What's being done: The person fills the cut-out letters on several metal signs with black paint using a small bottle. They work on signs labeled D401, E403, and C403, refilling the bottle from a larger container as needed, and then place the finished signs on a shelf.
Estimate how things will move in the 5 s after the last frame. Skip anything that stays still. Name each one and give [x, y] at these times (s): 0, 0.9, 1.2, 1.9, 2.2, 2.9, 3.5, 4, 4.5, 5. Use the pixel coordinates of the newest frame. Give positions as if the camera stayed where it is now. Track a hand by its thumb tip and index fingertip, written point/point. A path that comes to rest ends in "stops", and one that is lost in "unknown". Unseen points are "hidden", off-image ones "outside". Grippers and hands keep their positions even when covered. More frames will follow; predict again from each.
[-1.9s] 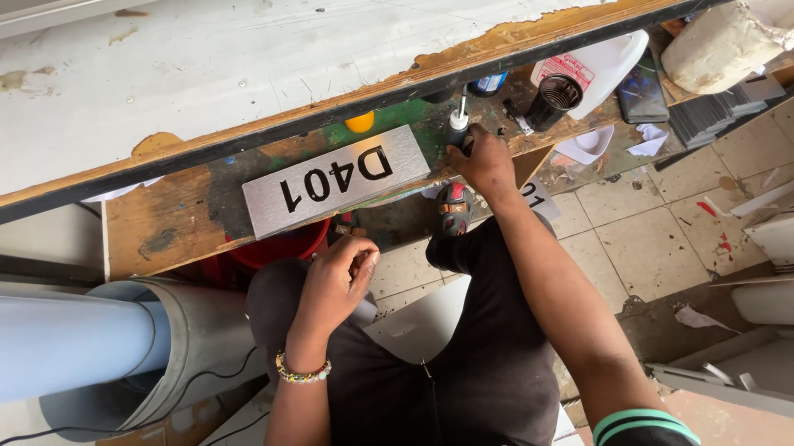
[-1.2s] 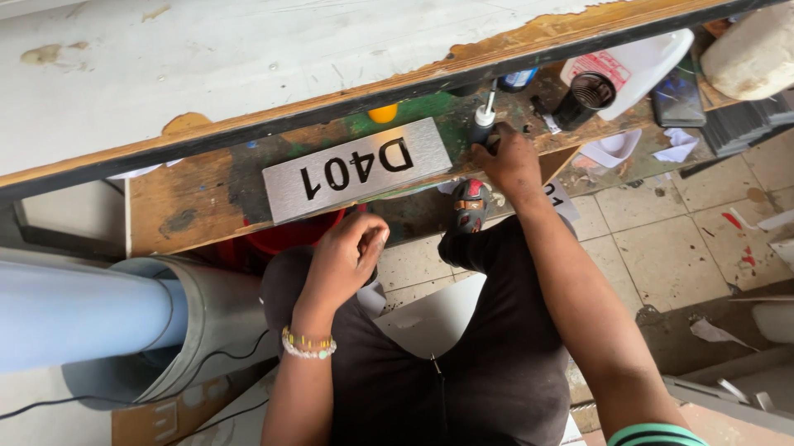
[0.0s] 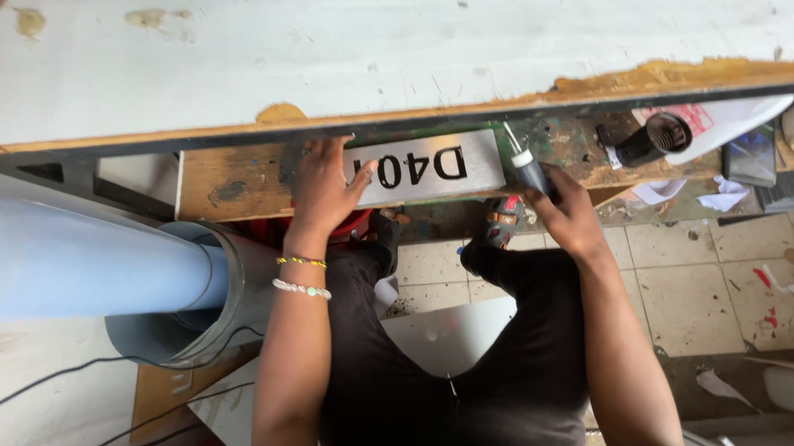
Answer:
small black paint bottle with nozzle: [531, 175] [540, 177] [529, 178] [524, 183] [520, 189] [515, 194] [512, 198] [517, 200] [493, 199] [472, 186]
left hand: [374, 164]/[352, 142] [378, 145]/[369, 128] [374, 131]/[364, 110] [370, 139]/[368, 143] [371, 138]/[367, 140] [376, 136]/[360, 163] stops
right hand: [531, 190]/[529, 174] [537, 171]/[548, 166] [525, 175]/[537, 170] [515, 176]/[529, 170] [508, 185]/[523, 176] [506, 192]/[523, 178] [503, 194]/[520, 183] [507, 199]/[526, 184] [484, 197]/[498, 185] [465, 187]/[478, 174]

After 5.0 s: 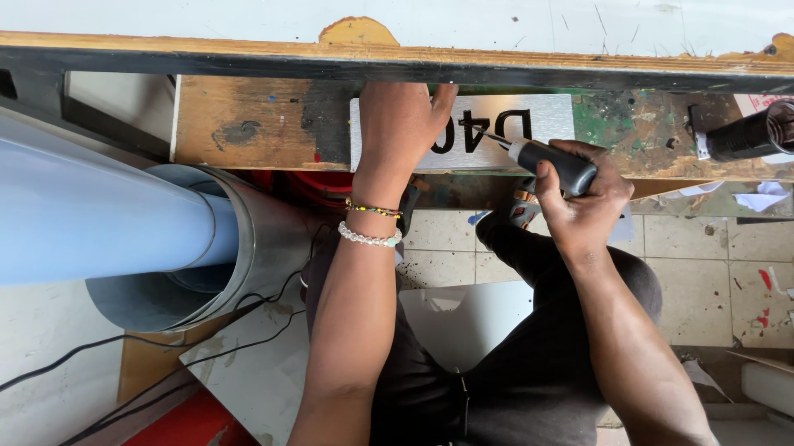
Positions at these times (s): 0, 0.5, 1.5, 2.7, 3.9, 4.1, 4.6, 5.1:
metal sign D401: [462, 131] [462, 132] [462, 132] [477, 137] [334, 156] [197, 104] outside outside
small black paint bottle with nozzle: [551, 165] [550, 163] [522, 181] [628, 126] [619, 132] [622, 131] stops
left hand: [439, 82]/[415, 111] [438, 82]/[419, 106] [438, 77]/[426, 94] [398, 188]/[393, 101] [210, 323]/[21, 180] [192, 275]/outside [179, 38]/outside outside
right hand: [545, 165]/[558, 150] [542, 163]/[557, 147] [515, 184]/[528, 163] [598, 145]/[629, 130] [591, 148]/[614, 148] stops

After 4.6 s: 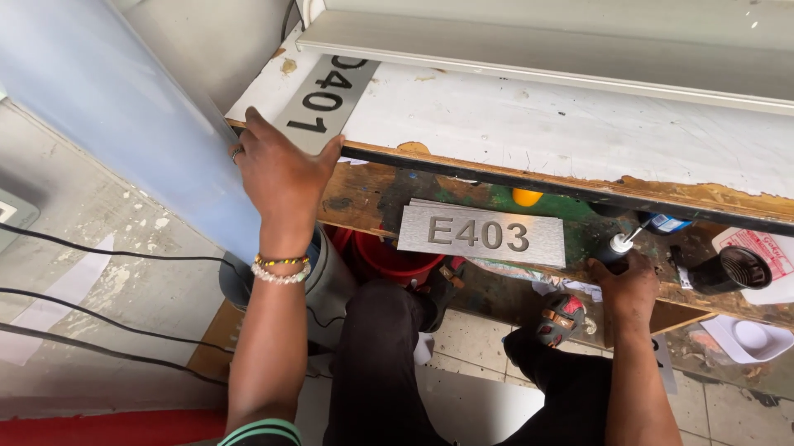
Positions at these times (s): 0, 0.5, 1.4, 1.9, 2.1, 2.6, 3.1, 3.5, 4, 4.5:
metal sign D401: [329, 93] [331, 88] [301, 122] stops
small black paint bottle with nozzle: [614, 250] [615, 251] [565, 244] [528, 218] [517, 218] [506, 214] [514, 215] [511, 215] [496, 207] [508, 207]
left hand: [342, 142]/[253, 114] [338, 126]/[258, 103] [434, 205]/[420, 192] [436, 268]/[434, 201] [435, 268]/[432, 198] [434, 266]/[430, 199] stops
right hand: [591, 262]/[607, 268] [592, 263]/[608, 266] [576, 256]/[568, 237] [536, 208]/[531, 224] [517, 208]/[517, 224] [501, 206]/[500, 222] [509, 206]/[506, 230] [506, 206]/[508, 225] [489, 201]/[488, 231] [506, 200]/[508, 221]

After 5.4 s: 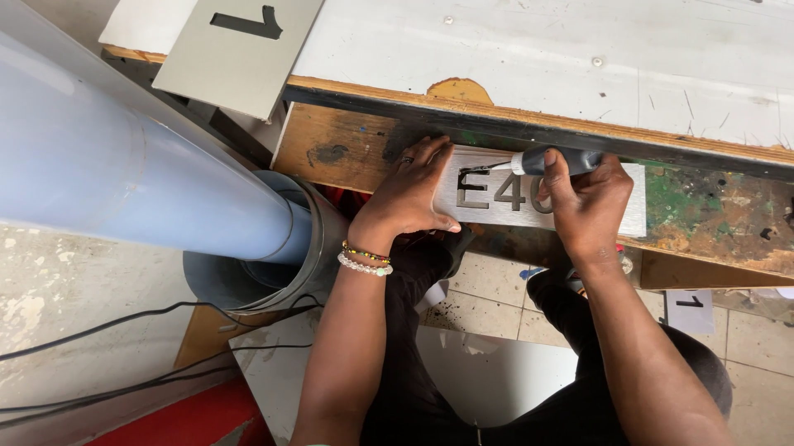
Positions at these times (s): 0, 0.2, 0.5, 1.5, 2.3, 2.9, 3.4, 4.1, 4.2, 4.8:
small black paint bottle with nozzle: [556, 161] [557, 167] [553, 180] [585, 195] [561, 193] [557, 179] [584, 178] [550, 177] [550, 177] [642, 177]
right hand: [555, 152]/[559, 172] [549, 157]/[557, 170] [550, 172]/[560, 183] [581, 187]/[591, 198] [556, 184]/[571, 191] [550, 172]/[564, 180] [574, 170]/[575, 202] [549, 170]/[566, 177] [549, 172]/[565, 177] [646, 163]/[629, 187]

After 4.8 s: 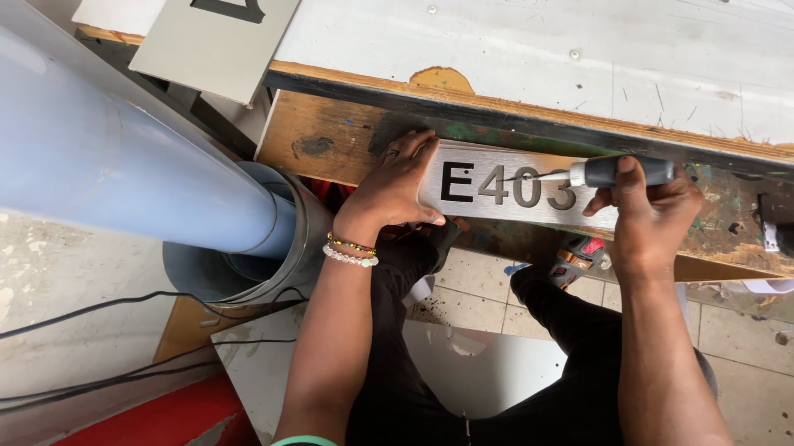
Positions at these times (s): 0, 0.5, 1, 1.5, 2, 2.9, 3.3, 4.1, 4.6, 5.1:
small black paint bottle with nozzle: [620, 171] [595, 167] [602, 163] [606, 174] [610, 181] [582, 168] [589, 162] [597, 162] [593, 171] [589, 191]
right hand: [624, 157]/[608, 182] [589, 153]/[574, 196] [599, 148]/[579, 195] [597, 163]/[592, 201] [600, 171]/[610, 191] [573, 160]/[571, 199] [583, 149]/[569, 196] [593, 150]/[577, 191] [582, 161]/[607, 185] [579, 185]/[603, 195]

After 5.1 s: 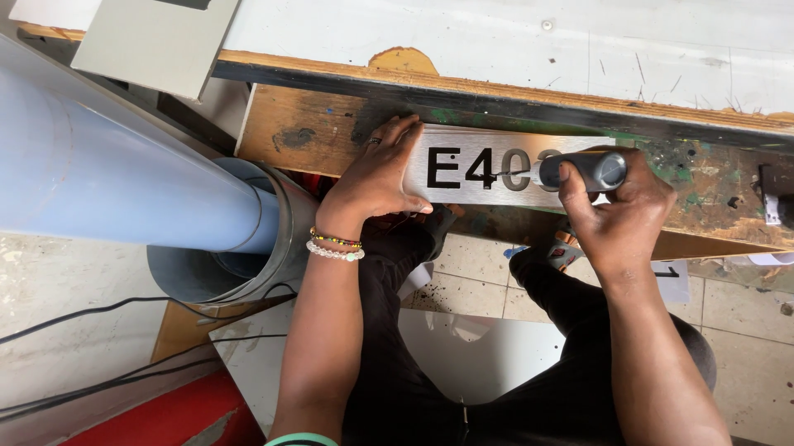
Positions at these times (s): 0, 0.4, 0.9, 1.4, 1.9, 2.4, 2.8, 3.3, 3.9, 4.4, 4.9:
small black paint bottle with nozzle: [579, 171] [585, 172] [580, 175] [592, 177] [609, 152] [623, 149] [628, 175] [600, 157] [619, 148] [672, 162] [575, 191]
left hand: [428, 213]/[423, 124] [428, 213]/[422, 123] [428, 212]/[422, 124] [428, 213]/[422, 124] [428, 212]/[422, 123] [428, 213]/[422, 124] [427, 214]/[421, 125] [428, 213]/[422, 124] [427, 213]/[421, 124] [440, 198]/[423, 114] [557, 207]/[554, 168]
right hand: [568, 165]/[594, 175] [575, 166]/[596, 171] [571, 170]/[595, 183] [581, 171]/[612, 191] [598, 138]/[605, 164] [611, 136]/[609, 175] [614, 166]/[646, 188] [587, 149]/[618, 169] [605, 134]/[636, 177] [680, 149]/[680, 177] [601, 180]/[560, 198]

